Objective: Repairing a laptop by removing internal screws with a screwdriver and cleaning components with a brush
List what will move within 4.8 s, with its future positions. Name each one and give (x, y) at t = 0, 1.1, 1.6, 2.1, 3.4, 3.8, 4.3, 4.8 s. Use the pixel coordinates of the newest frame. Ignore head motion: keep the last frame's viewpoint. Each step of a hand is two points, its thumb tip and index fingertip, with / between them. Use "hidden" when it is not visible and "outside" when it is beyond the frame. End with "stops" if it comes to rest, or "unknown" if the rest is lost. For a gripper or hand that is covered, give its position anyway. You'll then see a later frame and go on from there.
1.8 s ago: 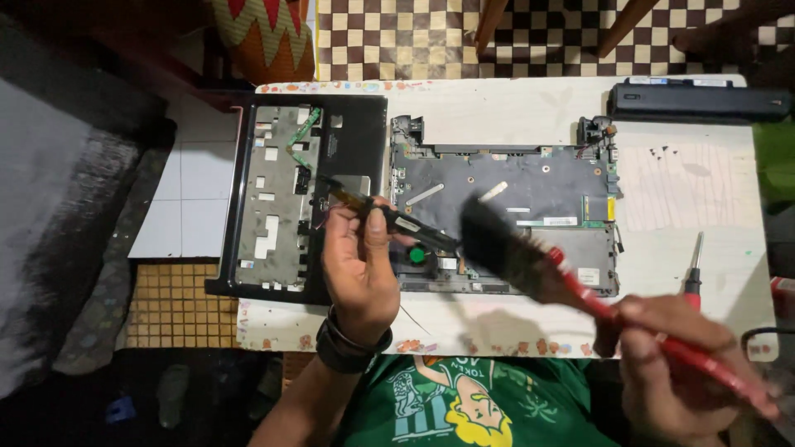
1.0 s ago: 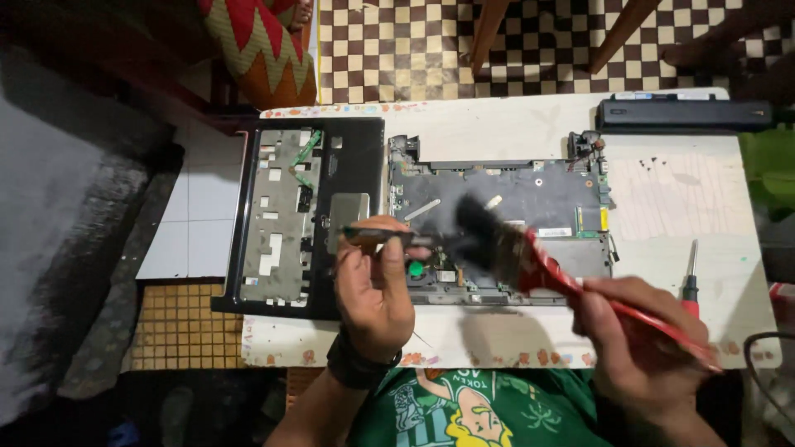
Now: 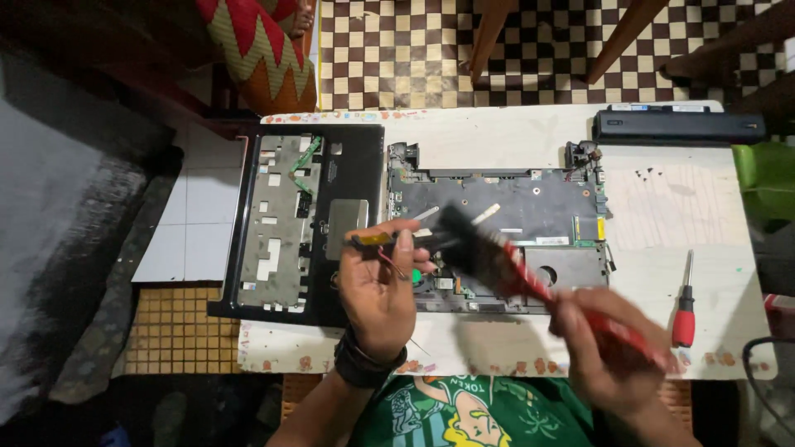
red-handled paintbrush: (534, 286) (552, 319) (557, 312) (570, 295) (562, 291) (555, 306) (602, 282) (599, 286)
black speaker bar with wires: (397, 242) (430, 254) (436, 261) (448, 252) (448, 252) (449, 256) (445, 251) (449, 249)
left hand: (407, 239)/(397, 236) (423, 235)/(428, 239) (429, 251)/(436, 247) (461, 272)/(455, 241) (433, 266)/(449, 262) (431, 270)/(455, 268) (428, 266)/(448, 262) (442, 270)/(448, 266)
right hand: (569, 310)/(560, 298) (610, 339)/(601, 318) (609, 338)/(605, 321) (618, 319)/(610, 303) (588, 323)/(583, 305) (588, 340)/(578, 312) (650, 315)/(639, 294) (631, 310)/(617, 311)

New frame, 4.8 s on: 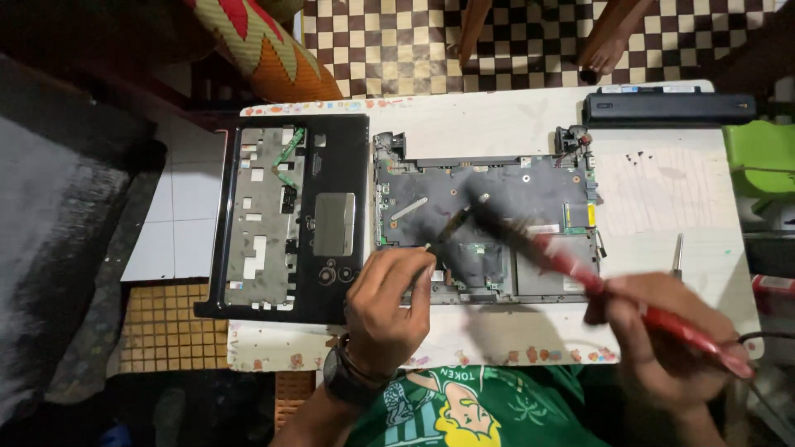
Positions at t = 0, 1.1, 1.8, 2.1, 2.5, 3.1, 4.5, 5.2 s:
red-handled paintbrush: (584, 276) (538, 327) (573, 293) (552, 302) (558, 297) (591, 262) (581, 244) (538, 316)
black speaker bar with wires: (432, 243) (393, 233) (396, 249) (400, 252) (426, 242) (446, 267) (263, 189) (263, 190)
left hand: (425, 265)/(432, 260) (395, 245)/(386, 227) (395, 258)/(391, 251) (405, 261)/(393, 259) (415, 268)/(421, 263) (438, 286)/(435, 288) (264, 185)/(255, 179) (404, 289)/(390, 254)
right hand: (616, 300)/(602, 301) (583, 371)/(566, 338) (621, 338)/(618, 313) (601, 347)/(596, 321) (624, 313)/(617, 297) (624, 268)/(616, 266) (617, 245)/(613, 236) (589, 365)/(555, 320)

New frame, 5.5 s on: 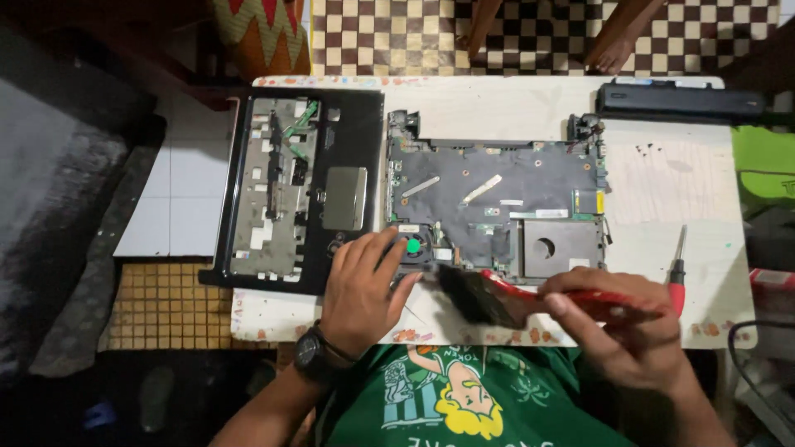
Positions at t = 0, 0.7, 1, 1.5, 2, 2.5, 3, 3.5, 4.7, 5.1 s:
red-handled paintbrush: (540, 302) (490, 270) (482, 274) (467, 274) (525, 263) (515, 240) (674, 205) (668, 250) (642, 244) (633, 242)
left hand: (419, 272)/(405, 241) (420, 292)/(362, 223) (419, 293)/(360, 222) (419, 292)/(358, 222) (422, 293)/(362, 221) (423, 290)/(375, 220) (423, 291)/(385, 227) stops
right hand: (553, 297)/(545, 300) (547, 302)/(510, 273) (517, 294)/(507, 282) (489, 283)/(479, 272) (544, 270)/(536, 266) (540, 242)/(534, 239) (661, 248)/(669, 229) (651, 287)/(659, 269) (612, 310)/(625, 277) (667, 304)/(708, 276)

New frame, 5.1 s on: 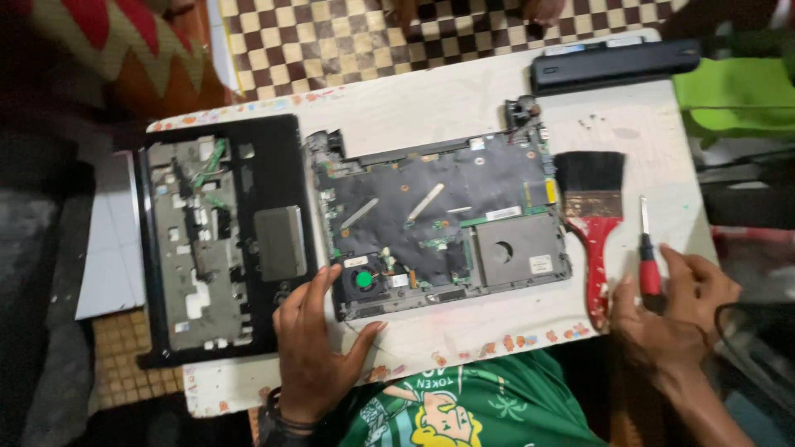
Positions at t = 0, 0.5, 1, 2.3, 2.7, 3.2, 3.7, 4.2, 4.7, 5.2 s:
red-handled screwdriver: (647, 252) (636, 263) (494, 296) (376, 239) (368, 248) (359, 249) (347, 253) (353, 257) (352, 254) (341, 255)
left hand: (380, 325)/(328, 271) (382, 322)/(348, 280) (381, 321)/(354, 284) (376, 313)/(360, 281) (373, 318)/(347, 274) (376, 320)/(341, 270) stops
right hand: (634, 280)/(669, 245) (640, 284)/(651, 260) (516, 315)/(523, 285) (366, 239)/(368, 223) (355, 251)/(357, 233) (347, 253)/(346, 235) (340, 265)/(328, 235) (346, 263)/(342, 243) (346, 261)/(343, 240) (337, 267)/(320, 237)

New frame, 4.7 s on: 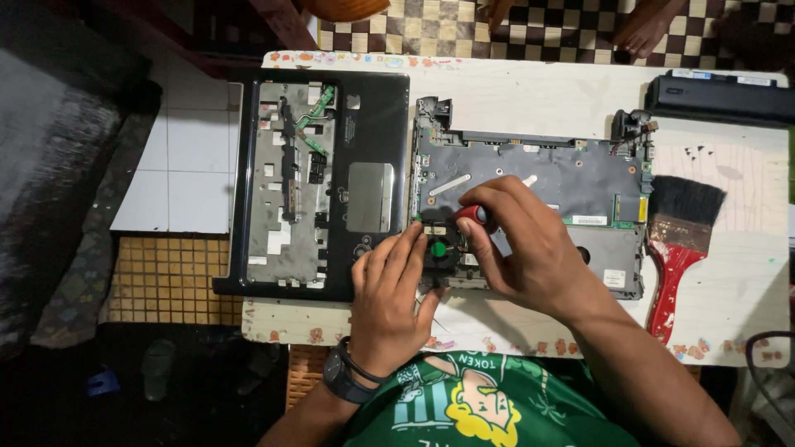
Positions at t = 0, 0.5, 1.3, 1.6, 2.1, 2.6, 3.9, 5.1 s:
red-handled screwdriver: (468, 217) (458, 216) (435, 215) (442, 216) stops
left hand: (436, 289)/(425, 235) (440, 292)/(426, 235) (424, 227)/(434, 219) (417, 230)/(442, 215) (422, 232)/(442, 231) (422, 229)/(434, 211) (439, 227)/(440, 213) (437, 226)/(439, 210)
right hand: (465, 222)/(463, 202) (455, 225)/(445, 194) (425, 224)/(447, 214) (433, 221)/(434, 192) (422, 225)/(446, 215) (437, 235)/(414, 190) (457, 233)/(416, 187) (448, 235)/(413, 187)

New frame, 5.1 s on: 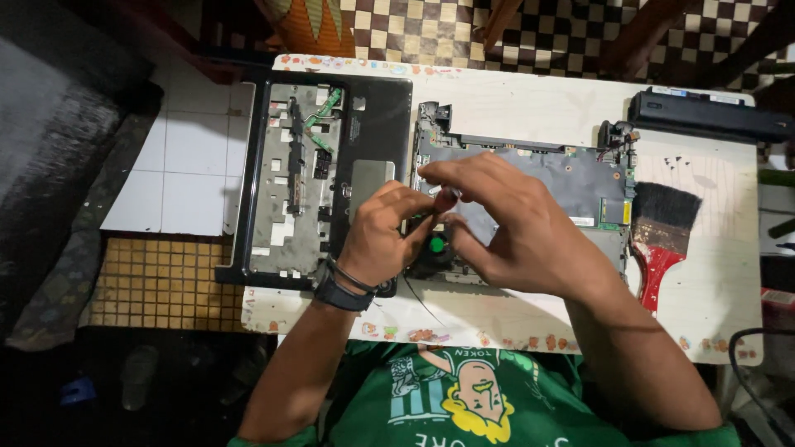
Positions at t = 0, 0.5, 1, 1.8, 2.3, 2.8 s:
red-handled screwdriver: (445, 201) (442, 198) (456, 199) (614, 206) (791, 219) (771, 218)
left hand: (439, 219)/(441, 204) (442, 217)/(435, 203) (417, 205)/(424, 195) (455, 214)/(456, 203) (629, 206)/(628, 193) (661, 187)/(672, 172)
right hand: (453, 220)/(422, 173) (431, 217)/(428, 176) (447, 210)/(446, 186) (634, 220)/(651, 216) outside outside

